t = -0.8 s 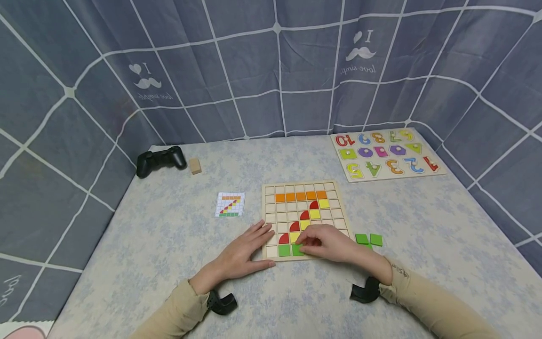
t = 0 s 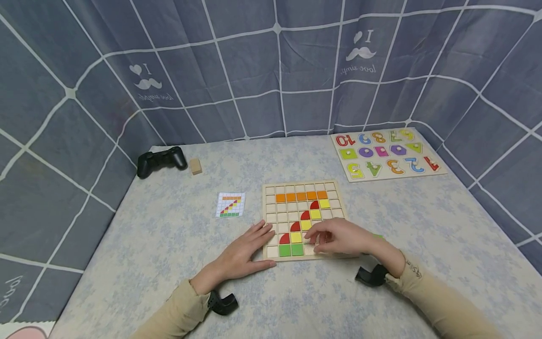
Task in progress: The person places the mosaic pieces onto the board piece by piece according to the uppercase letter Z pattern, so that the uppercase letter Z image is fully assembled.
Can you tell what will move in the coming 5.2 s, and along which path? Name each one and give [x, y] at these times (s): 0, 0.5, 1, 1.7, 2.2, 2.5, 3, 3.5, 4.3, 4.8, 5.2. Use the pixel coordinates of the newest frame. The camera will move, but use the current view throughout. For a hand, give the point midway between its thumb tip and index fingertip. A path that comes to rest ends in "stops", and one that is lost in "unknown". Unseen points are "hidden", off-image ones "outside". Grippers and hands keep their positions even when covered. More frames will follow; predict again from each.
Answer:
green square tile: [379, 236] [379, 236] [379, 236] [379, 236] [379, 236] [377, 240] [363, 229] [359, 224] [311, 241] [310, 249] [310, 249]
right hand: [308, 248] [351, 235] [369, 231] [371, 232] [370, 234] [370, 237] [364, 228] [358, 225] [311, 241] [309, 248] [328, 232]

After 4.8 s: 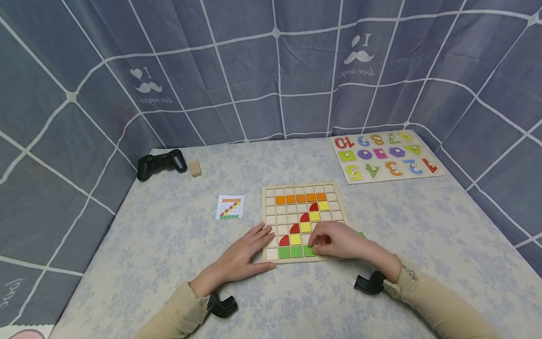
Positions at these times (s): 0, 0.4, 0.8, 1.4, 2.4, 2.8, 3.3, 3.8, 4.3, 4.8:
green square tile: [362, 235] [362, 235] [362, 235] [362, 235] [360, 238] [359, 238] [361, 237] [337, 236] [322, 249] [322, 250]
right hand: [309, 250] [327, 233] [346, 227] [359, 227] [357, 237] [358, 238] [362, 239] [338, 235] [320, 248] [325, 248]

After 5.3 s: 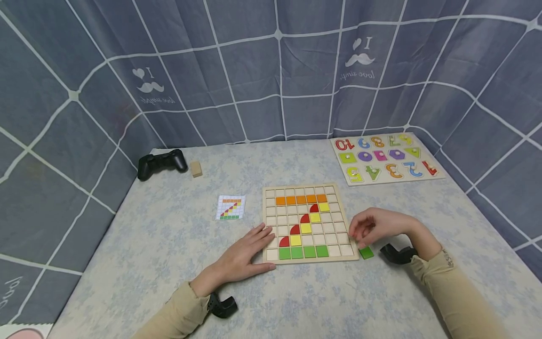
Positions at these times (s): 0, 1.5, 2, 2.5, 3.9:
green square tile: [366, 252] [363, 248] [358, 232] [342, 239] [335, 250]
right hand: [353, 243] [360, 246] [356, 233] [341, 238] [336, 242]

